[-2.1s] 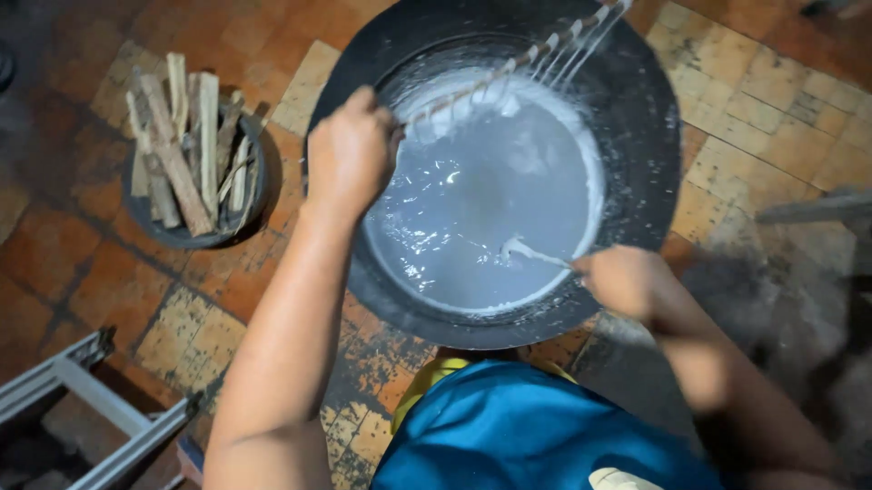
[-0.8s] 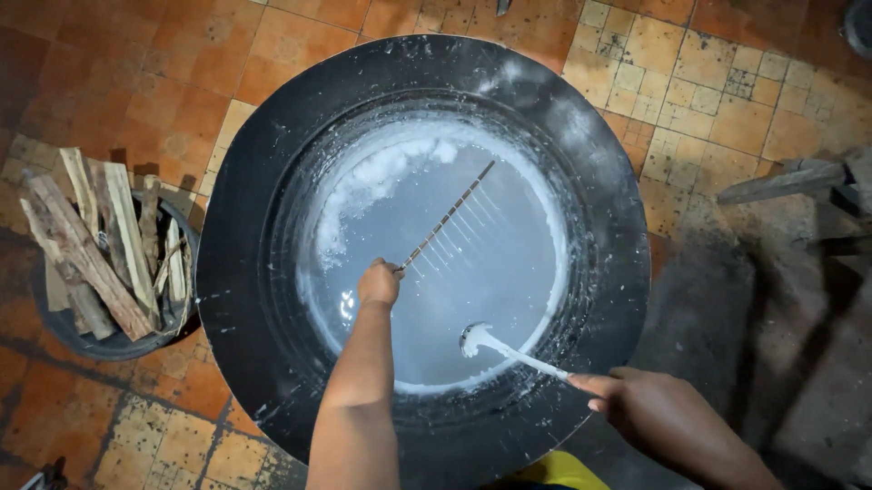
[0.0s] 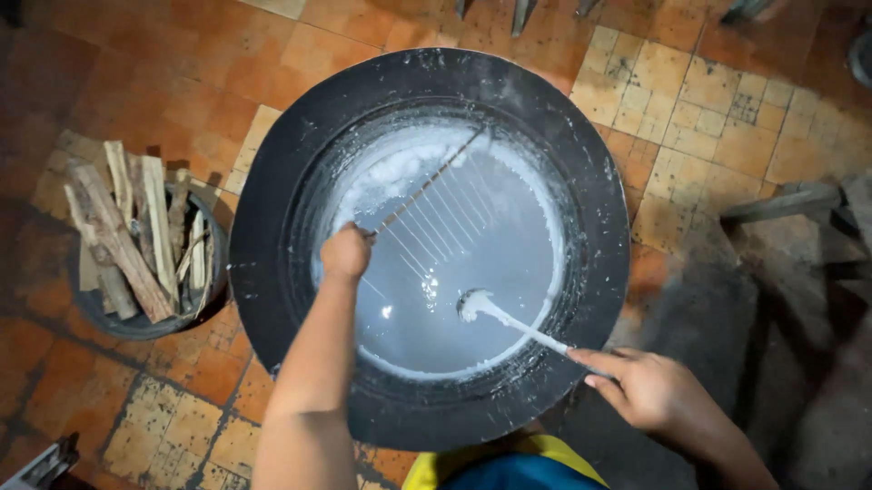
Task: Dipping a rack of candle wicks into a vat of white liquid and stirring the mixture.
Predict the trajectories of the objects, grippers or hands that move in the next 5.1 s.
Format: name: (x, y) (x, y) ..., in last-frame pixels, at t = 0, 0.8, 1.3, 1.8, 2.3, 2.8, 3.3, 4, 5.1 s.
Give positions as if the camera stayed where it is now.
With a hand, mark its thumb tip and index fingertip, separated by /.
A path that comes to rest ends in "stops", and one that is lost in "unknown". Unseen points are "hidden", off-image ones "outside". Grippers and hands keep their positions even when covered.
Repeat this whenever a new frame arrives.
wooden stick with hanging candle wicks: (405, 206) (410, 236) (438, 242) (428, 236) (434, 232) (434, 232) (385, 206) (440, 260) (430, 240)
wax-coated pasta ladle: (525, 328) (594, 347) (555, 354) (514, 243) (548, 219) (554, 215) (592, 205) (615, 211) (633, 221)
left hand: (374, 238)/(371, 240) (368, 276)/(364, 274) (401, 275)/(400, 277) (401, 260)/(400, 262) (402, 261)/(401, 266) (403, 260)/(401, 265) (351, 238)/(348, 234) (387, 307)/(385, 303) (400, 267)/(398, 269)
right hand: (592, 380)/(569, 349) (676, 414)/(646, 375) (625, 412)/(603, 376) (553, 318)/(549, 282) (561, 307)/(568, 275) (562, 308)/(570, 276) (577, 308)/(588, 278) (587, 314)/(601, 282) (588, 320)/(606, 290)

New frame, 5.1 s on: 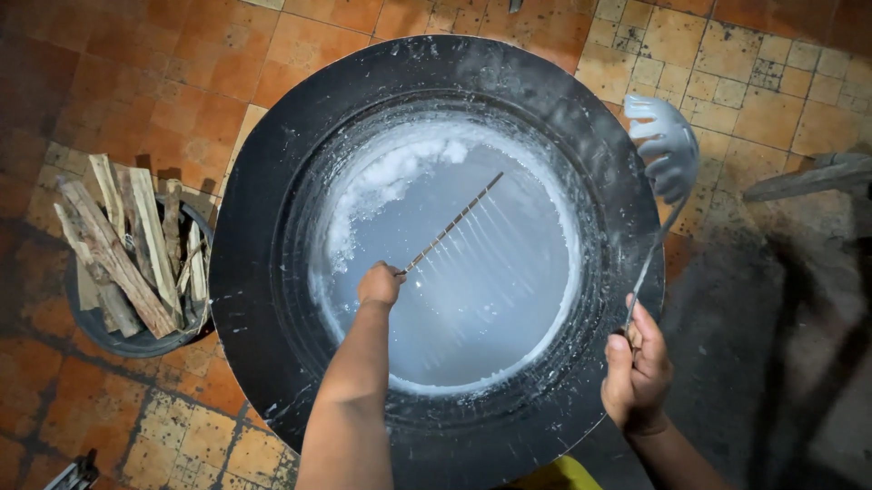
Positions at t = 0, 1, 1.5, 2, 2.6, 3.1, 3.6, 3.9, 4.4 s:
wooden stick with hanging candle wicks: (433, 244) (435, 243) (420, 244) (394, 254) (403, 399) (354, 415) (332, 465) (323, 476) outside
wax-coated pasta ladle: (668, 225) (672, 225) (697, 182) (756, 5) outside outside outside outside outside
left hand: (403, 275)/(401, 276) (403, 274)/(400, 276) (372, 285)/(368, 282) (240, 360)/(243, 329) (241, 486)/(179, 398) (663, 351)/(650, 331) (626, 386)/(609, 362) (632, 398)/(615, 366) (554, 429)/(529, 397)
right hand: (618, 340)/(637, 305) (617, 338)/(634, 305) (635, 322)/(655, 277) (799, 99)/(679, 158) (858, 186)/(815, 287) (845, 216)/(787, 317) outside/(837, 325) outside/(834, 321) outside/(861, 335)

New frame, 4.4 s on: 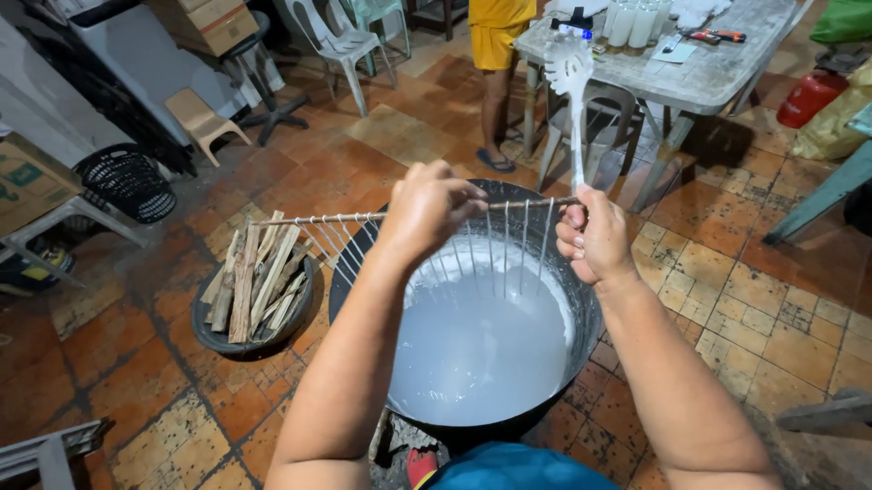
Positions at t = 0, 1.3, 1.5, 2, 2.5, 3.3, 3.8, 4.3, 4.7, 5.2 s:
wooden stick with hanging candle wicks: (409, 212) (423, 217) (428, 215) (429, 209) (434, 211) (474, 268) (478, 313) (472, 319) (476, 317) (472, 301)
wax-coated pasta ladle: (576, 125) (592, 119) (592, 121) (596, 115) (600, 117) (638, 176) (634, 266) (640, 278) (640, 283) (632, 278)
left hand: (478, 206)/(474, 201) (364, 213)/(363, 209) (379, 225)/(375, 217) (339, 210)/(340, 207) (358, 225)/(356, 230) (403, 288)/(399, 285) (437, 323)/(434, 323) (441, 330)/(439, 331) (446, 329)/(442, 329) (441, 314)/(437, 315)
right hand: (579, 184)/(578, 224) (606, 176)/(609, 215) (610, 178)/(618, 212) (615, 177)/(621, 210) (617, 178)/(615, 200) (638, 225)/(633, 201) (599, 322)/(619, 301) (584, 332)/(604, 316) stops

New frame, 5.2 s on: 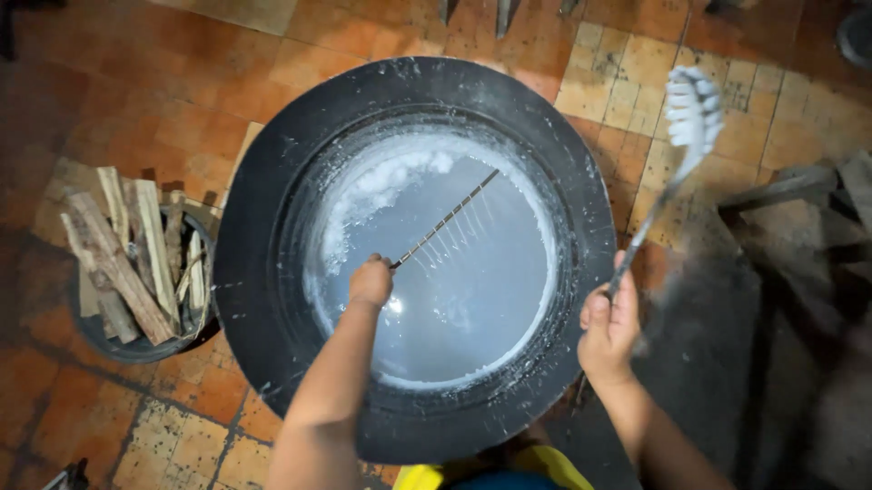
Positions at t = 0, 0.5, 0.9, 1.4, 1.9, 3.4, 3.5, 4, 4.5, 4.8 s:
wooden stick with hanging candle wicks: (425, 238) (347, 227) (271, 185) (287, 202) (241, 194) (265, 219) (264, 220) (305, 219) (337, 205) (405, 260)
wax-coated pasta ladle: (664, 201) (621, 207) (523, 286) (486, 206) hidden (405, 279) (415, 280) (416, 352) (421, 347) (498, 374)
left hand: (394, 271)/(388, 271) (300, 267)/(297, 271) (215, 270)/(196, 265) (221, 300)/(215, 295) (182, 299)/(172, 297) (215, 293)/(210, 286) (213, 288)/(208, 282) (251, 286)/(235, 280) (277, 274)/(265, 270) (354, 311)/(345, 311)
right hand: (603, 296)/(624, 257) (667, 297)/(653, 268) (560, 290)/(557, 286) (507, 220)/(512, 221) (545, 250)/(545, 252) (437, 300)/(427, 290) (454, 296)/(446, 287) (436, 353)/(434, 347) (454, 360)/(453, 356) (553, 407)/(546, 391)

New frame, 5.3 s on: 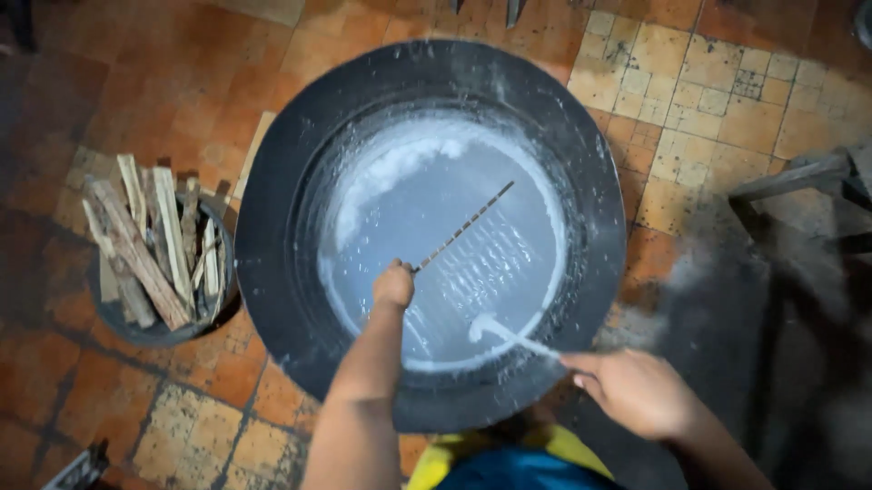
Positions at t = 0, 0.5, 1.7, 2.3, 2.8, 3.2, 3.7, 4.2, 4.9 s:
wooden stick with hanging candle wicks: (443, 246) (439, 237) (325, 147) (311, 154) (324, 169) (313, 207) (319, 221) (297, 208) (326, 201)
wax-coated pasta ladle: (522, 342) (507, 326) (636, 69) outside outside outside outside outside outside
left hand: (411, 272)/(411, 274) (411, 267)/(410, 273) (236, 217)/(238, 212) (181, 252)/(181, 234) (239, 225)/(222, 201) (354, 198)/(347, 191) (432, 171)/(404, 130) (542, 101)/(522, 95) (452, 156)/(430, 116)
right hand: (580, 376)/(560, 357) (570, 369)/(549, 344) (668, 145)/(667, 83) outside/(624, 19) outside/(658, 36) outside/(688, 43) outside/(677, 53) outside/(624, 100) (668, 9)/(658, 59)

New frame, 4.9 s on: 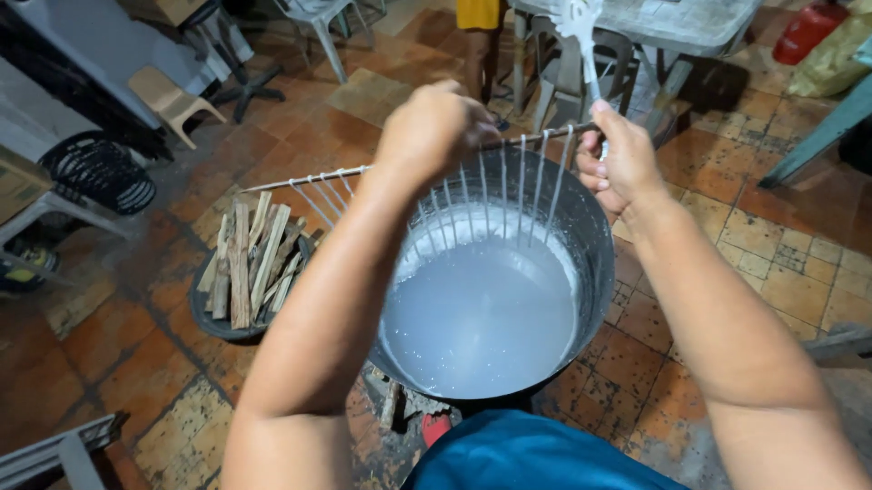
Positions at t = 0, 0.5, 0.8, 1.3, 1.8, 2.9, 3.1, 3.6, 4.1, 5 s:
wooden stick with hanging candle wicks: (429, 155) (447, 176) (455, 175) (458, 184) (474, 227) (476, 305) (481, 292) (466, 212) (462, 185) (463, 175)
wax-coated pasta ladle: (590, 71) (595, 106) (607, 109) (611, 114) (605, 147) (650, 243) (647, 231) (631, 146) (610, 67) (624, 48)
left hand: (491, 138)/(486, 126) (408, 204)/(395, 190) (441, 273)/(443, 246) (440, 272)/(442, 270) (416, 250)/(414, 243) (450, 320)/(449, 322) (449, 310)/(447, 312) (418, 233)/(413, 231) (411, 203)/(410, 201) (391, 193)/(389, 197)
right hand: (596, 104)/(595, 127) (602, 130)/(599, 163) (614, 135)/(602, 173) (618, 142)/(606, 180) (613, 171)/(601, 202) (600, 305)/(622, 282) (600, 295)/(612, 269) (615, 185)/(597, 195) (631, 113)/(616, 157) (638, 98)/(630, 135)

